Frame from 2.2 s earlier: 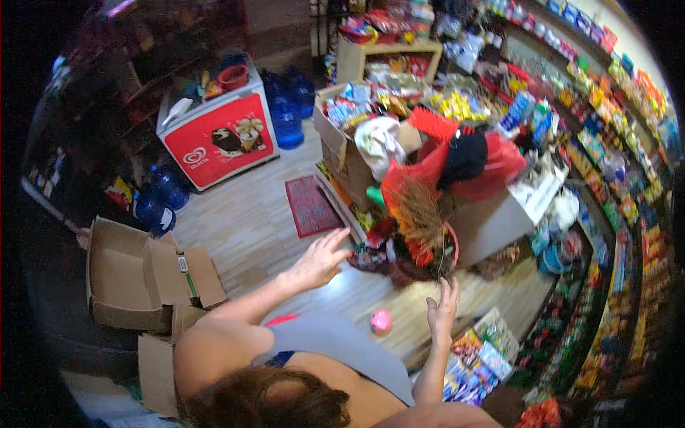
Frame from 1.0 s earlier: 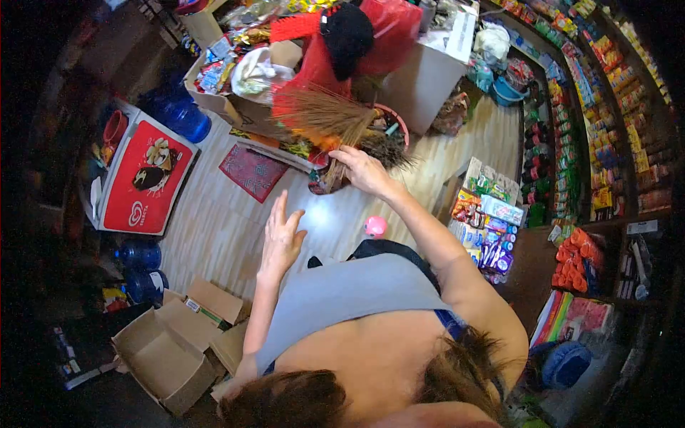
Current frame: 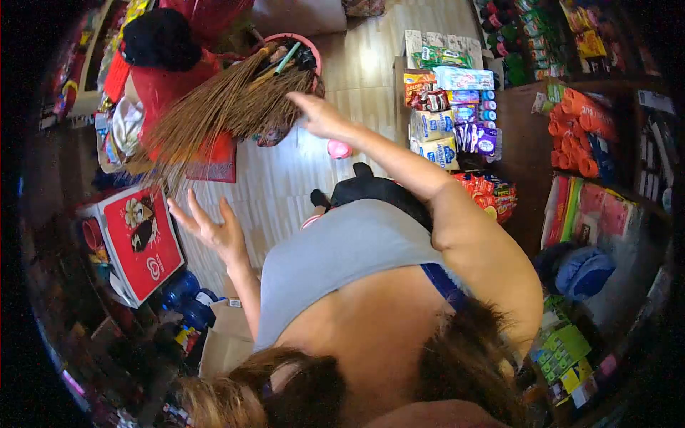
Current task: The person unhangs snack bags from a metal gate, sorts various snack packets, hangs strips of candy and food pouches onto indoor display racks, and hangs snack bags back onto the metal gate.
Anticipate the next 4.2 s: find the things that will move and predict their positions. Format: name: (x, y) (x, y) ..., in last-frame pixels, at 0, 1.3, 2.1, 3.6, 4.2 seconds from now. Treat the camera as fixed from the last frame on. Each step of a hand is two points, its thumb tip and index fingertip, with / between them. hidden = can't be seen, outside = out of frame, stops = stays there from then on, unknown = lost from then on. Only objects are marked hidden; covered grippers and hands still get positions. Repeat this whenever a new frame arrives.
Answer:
left hand: (219, 198)/(189, 186) (327, 216)/(345, 205) (394, 266)/(416, 262) (374, 288)/(394, 285) (382, 317)/(396, 314)
right hand: (302, 120)/(292, 94) (403, 247)/(410, 235) (418, 278)/(424, 270) (416, 303)/(420, 312) (421, 317)/(421, 316)

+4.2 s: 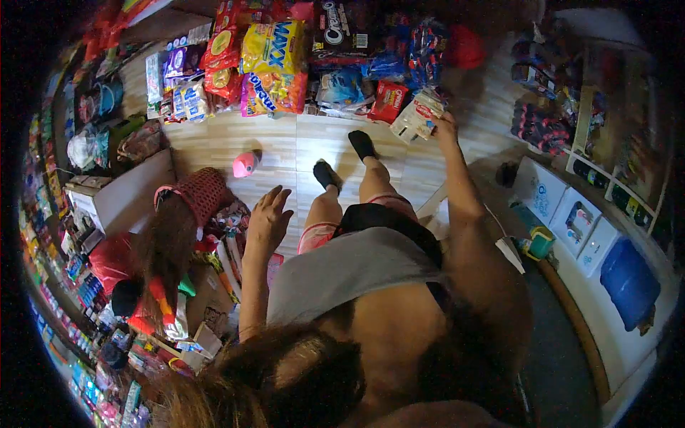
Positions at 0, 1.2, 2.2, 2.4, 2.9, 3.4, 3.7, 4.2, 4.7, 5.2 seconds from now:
strip of cream Cerelac sachets: (418, 116) (251, 292) (216, 332) (223, 339) (252, 365) (232, 367) (246, 372) (251, 377) (249, 374) (264, 375)
left hand: (288, 213)/(286, 191) (191, 256)/(194, 233) (224, 336)/(215, 327) (233, 340)/(222, 335) (259, 361)/(250, 358) (236, 365)/(233, 362) (247, 372)/(245, 370) (252, 383)/(252, 383) (249, 381)/(251, 383) (264, 386)/(267, 385)
right hand: (429, 114)/(431, 113) (263, 423)/(241, 410) (210, 328)/(197, 314) (220, 346)/(212, 338) (247, 372)/(242, 369) (230, 369)/(228, 367) (232, 363)/(231, 363) (239, 366)/(240, 366) (248, 365)/(253, 367) (262, 366)/(266, 366)

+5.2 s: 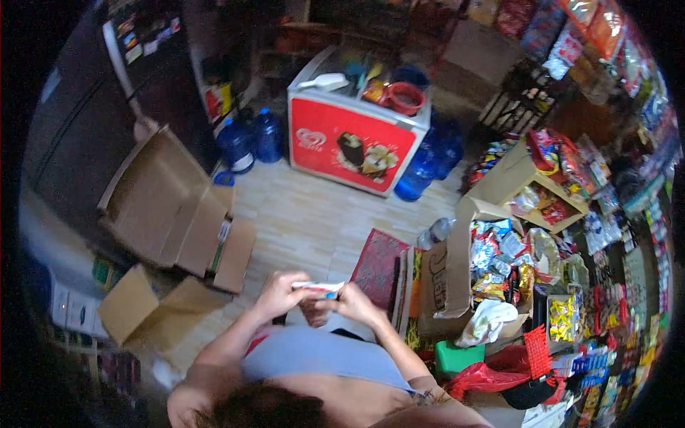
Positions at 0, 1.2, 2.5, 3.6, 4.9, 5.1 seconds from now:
strip of cream Cerelac sachets: (318, 293) (214, 220) (289, 240) (248, 298) (443, 147) (454, 132)
left hand: (312, 293)/(310, 285) (210, 223)/(208, 218) (267, 267)/(278, 260) (230, 283)/(233, 279) (435, 145)/(436, 144) (450, 133)/(453, 133)
right hand: (322, 305)/(319, 294) (212, 228)/(217, 224) (288, 228)/(293, 231) (284, 303)/(281, 291) (447, 135)/(446, 133) (461, 126)/(460, 125)

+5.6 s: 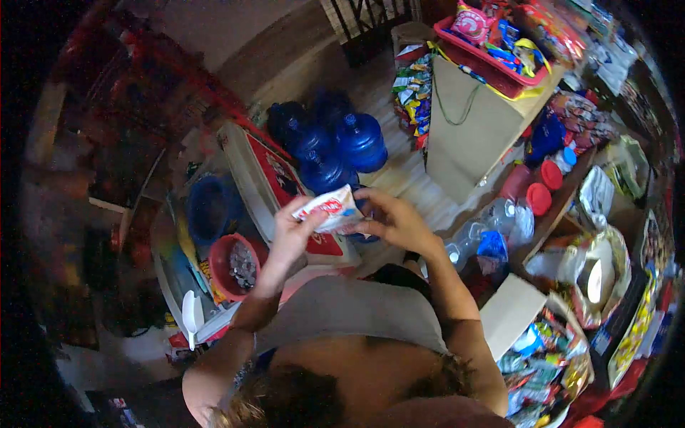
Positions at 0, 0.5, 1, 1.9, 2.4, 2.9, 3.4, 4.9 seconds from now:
strip of cream Cerelac sachets: (330, 211) (383, 120) (387, 44) (355, 2) outside outside (318, 1) outside
left hand: (325, 214)/(326, 209) (376, 110)/(377, 113) (384, 38)/(383, 40) outside outside outside outside outside
right hand: (357, 230)/(355, 200) (396, 120)/(392, 113) (392, 49)/(392, 44) (358, 2)/(357, 0) outside outside outside/(318, 0) outside

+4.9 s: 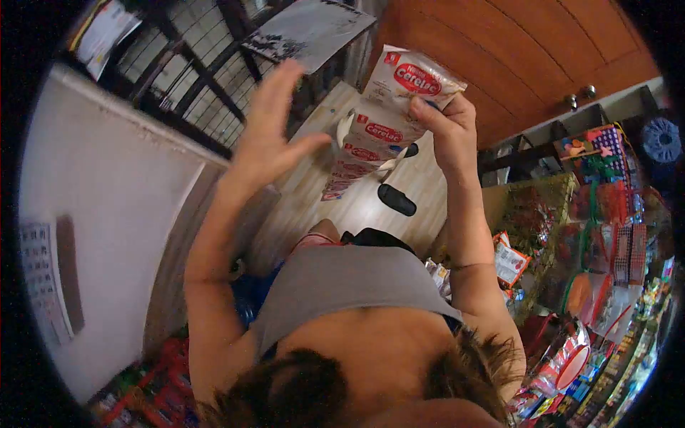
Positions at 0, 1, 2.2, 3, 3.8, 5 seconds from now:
strip of cream Cerelac sachets: (383, 123) (596, 38) hidden hidden hidden hidden
left hand: (317, 130)/(299, 74) (334, 61)/(342, 25) (387, 36)/(392, 31) unknown

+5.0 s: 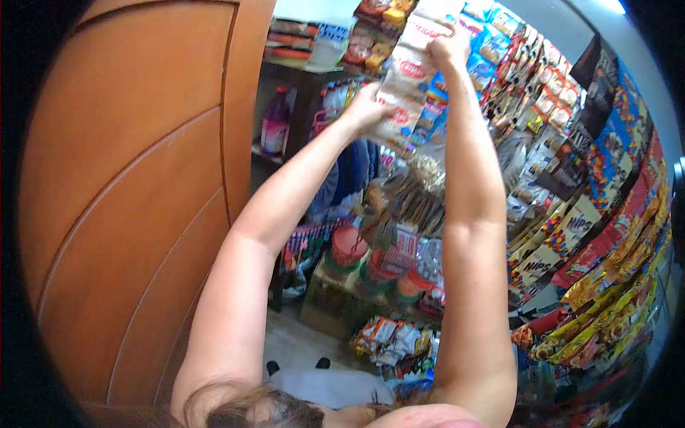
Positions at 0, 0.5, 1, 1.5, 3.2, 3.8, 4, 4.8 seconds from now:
strip of cream Cerelac sachets: (410, 73) (400, 148) (522, 112) stops
short brown M&M's strip: (586, 107) (586, 107) (586, 107) (560, 113) (560, 38) (572, 49) (585, 63) (596, 52)
blue Nips candy strip: (619, 134) (619, 134) (619, 134) (619, 134) (632, 153) (652, 158) (668, 187) (668, 187)
cream Nips candy strip: (578, 225) (578, 225) (578, 225) (578, 225) (558, 217) (547, 231) (576, 242) (576, 242)
long brown M&M's strip: (583, 251) (583, 251) (583, 251) (583, 251) (583, 251) (583, 251) (583, 251) (568, 236)
red Skittles strip: (615, 235) (615, 235) (615, 235) (615, 235) (615, 235) (615, 235) (615, 235) (588, 214)
left hand: (397, 112)/(395, 95) (388, 133)/(384, 110) (421, 129)/(407, 92) (618, 119)/(596, 42) unknown
right hand: (434, 43)/(442, 23) (411, 89)/(427, 69) (444, 240)/(455, 210) (650, 164)/(664, 151) (637, 107)/(643, 94) (623, 79)/(641, 67) unknown

